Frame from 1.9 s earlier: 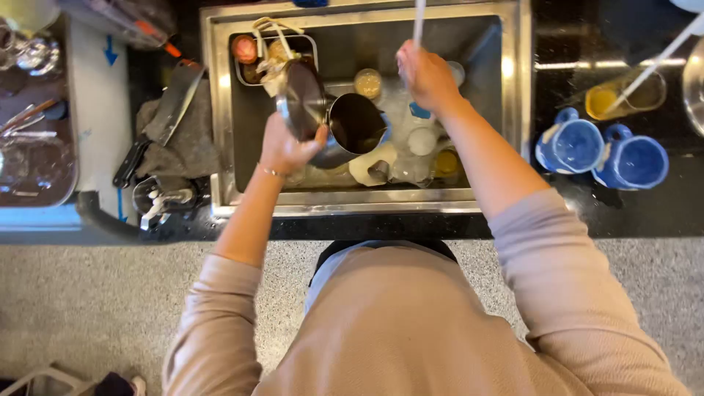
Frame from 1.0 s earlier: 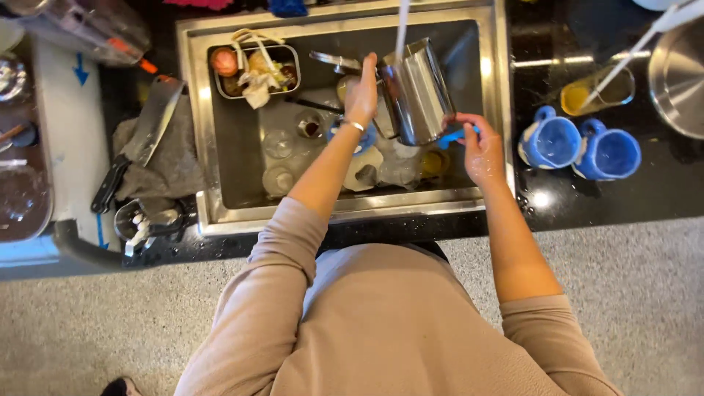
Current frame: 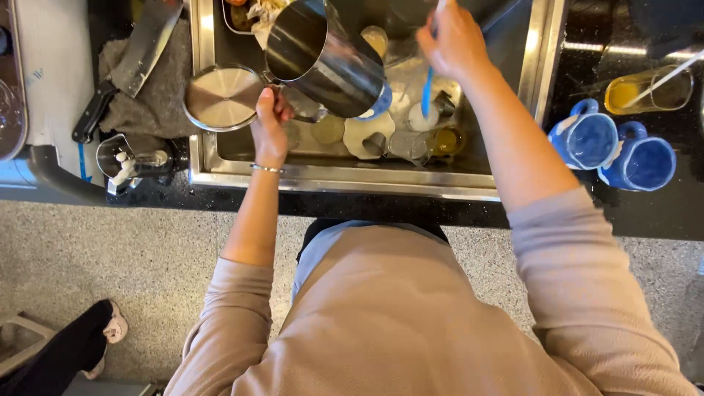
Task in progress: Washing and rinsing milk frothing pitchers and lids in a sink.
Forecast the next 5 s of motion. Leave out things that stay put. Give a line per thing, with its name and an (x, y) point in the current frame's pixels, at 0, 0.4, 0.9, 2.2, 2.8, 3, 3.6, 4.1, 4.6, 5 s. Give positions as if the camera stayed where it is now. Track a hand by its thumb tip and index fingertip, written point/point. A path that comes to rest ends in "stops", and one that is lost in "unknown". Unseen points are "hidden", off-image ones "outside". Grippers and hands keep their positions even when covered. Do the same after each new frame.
steel pitcher with hinged lid: (324, 61) (355, 118) (391, 109) (431, 61) (421, 81) (421, 60) (414, 39) stops
blue silicone spatula: (428, 86) (433, 58) (519, 71) (437, 131) stops
dark blue sponge: outside outside outside outside outside outside outside outside (371, 64) (409, 97)
clear square plastic container: hidden hidden hidden hidden hidden hidden outside outside (363, 25) (402, 97)
left hand: (263, 90)/(279, 100) (313, 119)/(308, 129) (358, 112)/(355, 111) (390, 78)/(385, 85) (382, 102)/(374, 85) (380, 93)/(371, 83) (422, 18)/(397, 8) outside (351, 73)/(359, 54) (404, 110)/(400, 82)
right hand: (425, 20)/(433, 9) (463, 57)/(466, 47) (595, 68)/(610, 65) (450, 65)/(456, 45) (445, 89)/(453, 61) (452, 53)/(462, 36) (412, 24)/(395, 31) (383, 64)/(380, 66) (397, 36)/(387, 20) (422, 94)/(422, 79)

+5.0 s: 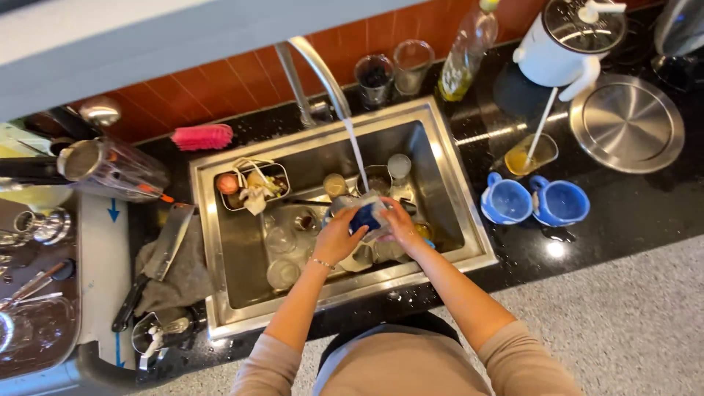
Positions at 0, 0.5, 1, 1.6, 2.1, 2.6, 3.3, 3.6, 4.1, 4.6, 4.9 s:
dark blue sponge: (365, 218) (372, 194) (368, 204) (344, 236) (345, 229) (340, 227) (334, 227) (331, 226) (336, 226) (316, 220) (329, 208)
clear square plastic container: (366, 218) (372, 189) (364, 197) (353, 228) (363, 218) (361, 216) (358, 216) (356, 215) (359, 216) (343, 209) (349, 200)
yellow dish soap bottle: (466, 53) (466, 53) (459, 50) (407, 199) (373, 198) (369, 201) (366, 195) (373, 203) (376, 206) (373, 219) (359, 222)
left hand: (366, 228)/(358, 208) (365, 194)/(361, 195) (353, 200)/(354, 199) (333, 223)/(347, 226) (348, 211)/(353, 214) (352, 209)/(354, 211) (346, 211)/(345, 213) (343, 210)/(347, 213) (340, 209)/(350, 212) (316, 206)/(333, 205) (328, 193)/(342, 195)
right hand: (383, 211)/(381, 200) (434, 107)/(450, 96) (453, 44)/(458, 39) (380, 224)/(397, 197) (376, 224)/(372, 197) (377, 218)/(373, 199) (373, 205)/(371, 191) (379, 214)/(377, 203) (380, 222)/(380, 201) (379, 219)/(403, 198) (374, 210)/(383, 198)

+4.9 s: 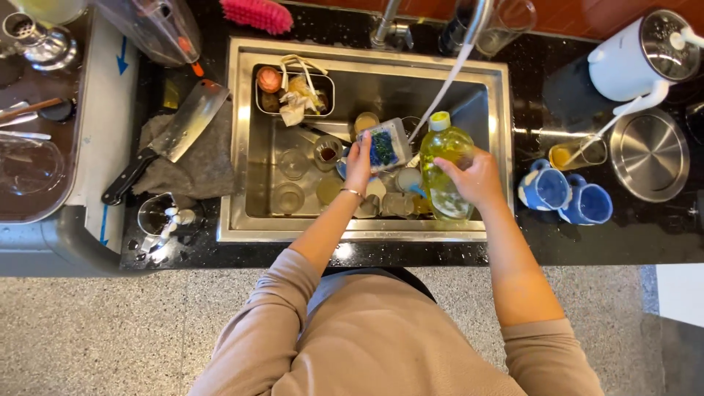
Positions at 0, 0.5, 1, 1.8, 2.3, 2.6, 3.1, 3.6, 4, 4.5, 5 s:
dark blue sponge: (381, 148) (377, 136) (390, 116) hidden hidden hidden (364, 126) (373, 121) (379, 118) (386, 113) (390, 135)
clear square plastic container: (384, 146) (397, 131) (417, 108) (420, 117) (428, 112) (432, 117) (417, 122) (350, 125) (338, 123) (332, 1) (341, 20)
yellow dish soap bottle: (447, 169) (536, 82) (561, 52) (551, 36) stops
left hand: (367, 132)/(376, 139) (371, 129)/(371, 139) (377, 109)/(380, 105) (359, 120)/(358, 121) (406, 129)/(412, 118) (398, 128)/(399, 126) (379, 121)/(370, 123) (322, 153)/(318, 145) (316, 139)/(317, 133) (312, 34)/(312, 40) (324, 64)/(319, 68)
right hand: (435, 163)/(441, 152) (532, 78)/(529, 80) (529, 65)/(551, 60) (418, 121)/(405, 117) (422, 118)/(409, 112) (424, 119)/(411, 113) (415, 124)/(399, 119) (341, 129)/(341, 109) (331, 131)/(320, 118) (393, 91)/(386, 97) (405, 121)/(396, 122)

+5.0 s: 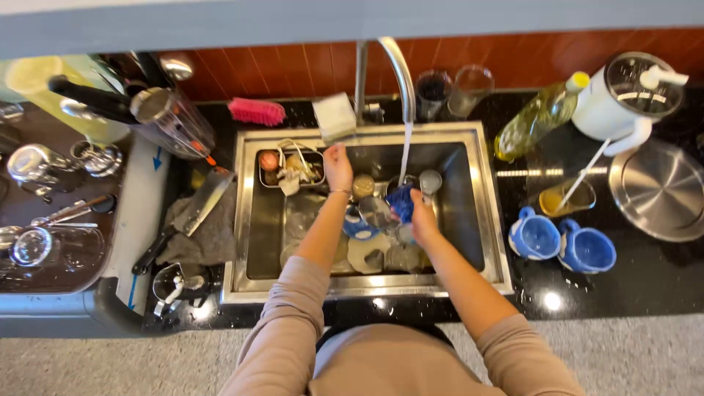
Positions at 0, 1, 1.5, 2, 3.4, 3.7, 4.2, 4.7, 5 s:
steel pitcher with hinged lid: (401, 186) (401, 186) (404, 181) (400, 193) (364, 226) (343, 213) (338, 204) (369, 211) (380, 199)
dark blue sponge: (400, 204) (435, 204) (439, 207) (421, 200) (439, 223) (436, 221) (388, 201) (415, 184) (378, 198)
left hand: (339, 146)/(336, 148) (367, 203)/(365, 207) (404, 174)/(382, 177) (394, 171)/(400, 194) (394, 221)/(384, 220) (378, 220)/(375, 216) (381, 206)/(368, 203) (366, 200)/(349, 213) (363, 208)/(352, 223)
right hand: (414, 190)/(406, 191) (449, 196)/(439, 195) (452, 198)/(447, 194) (412, 201)/(423, 191) (447, 200)/(435, 204) (436, 218)/(432, 215) (390, 228)/(388, 199) (427, 190)/(423, 177) (383, 226)/(371, 202)

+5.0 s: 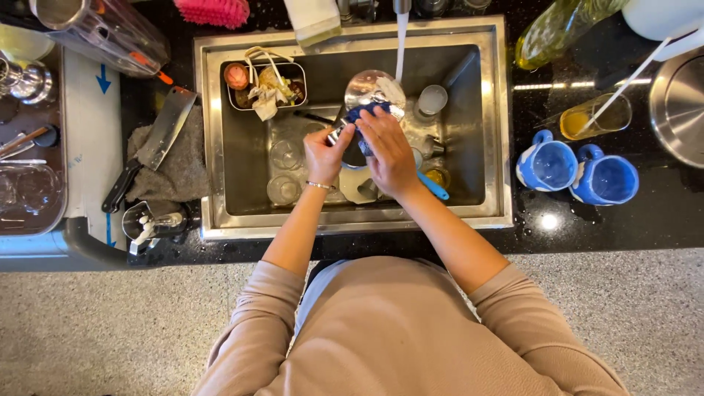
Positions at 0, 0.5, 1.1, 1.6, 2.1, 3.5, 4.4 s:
steel pitcher with hinged lid: (366, 119) (373, 111) (372, 139) (369, 113) (363, 99) (367, 131) (396, 107)
dark blue sponge: (367, 114) (356, 120) (392, 86) (419, 110) (392, 118) (419, 125) (369, 141)
left hand: (351, 127)/(339, 146) (346, 117)/(336, 139) (366, 129)/(332, 145) (307, 107)/(310, 131) (327, 123)/(340, 153) (320, 142)/(323, 163) (320, 143)/(321, 132)
right hand: (375, 148)/(359, 120) (356, 124)/(344, 92) (399, 94)/(389, 77) (428, 119)/(416, 91) (378, 144)/(400, 104) (414, 113)/(406, 109) (370, 157)/(392, 151)

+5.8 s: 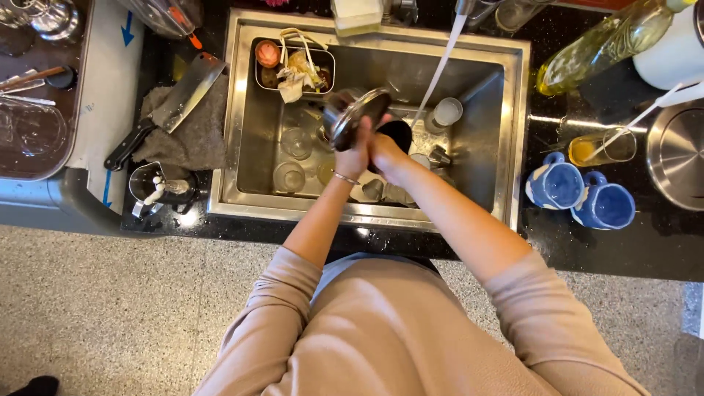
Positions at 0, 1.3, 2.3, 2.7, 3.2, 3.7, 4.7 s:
steel pitcher with hinged lid: (372, 128) (374, 130) (359, 128) (372, 146) (380, 145) (364, 148) (386, 104)
dark blue sponge: hidden hidden hidden hidden (381, 115) (375, 105) (428, 99)
left hand: (365, 114)/(366, 104) (326, 92)/(351, 90) (389, 77)/(388, 83) (386, 61)/(382, 87) (310, 85)/(357, 99) (272, 90)/(326, 111) (290, 103)/(352, 80)
right hand: (354, 146)/(352, 146) (362, 164)/(366, 162) (361, 158)/(361, 156) (396, 178)/(399, 158) (414, 134)/(397, 105) (392, 111)/(376, 100) (433, 130)/(438, 84)

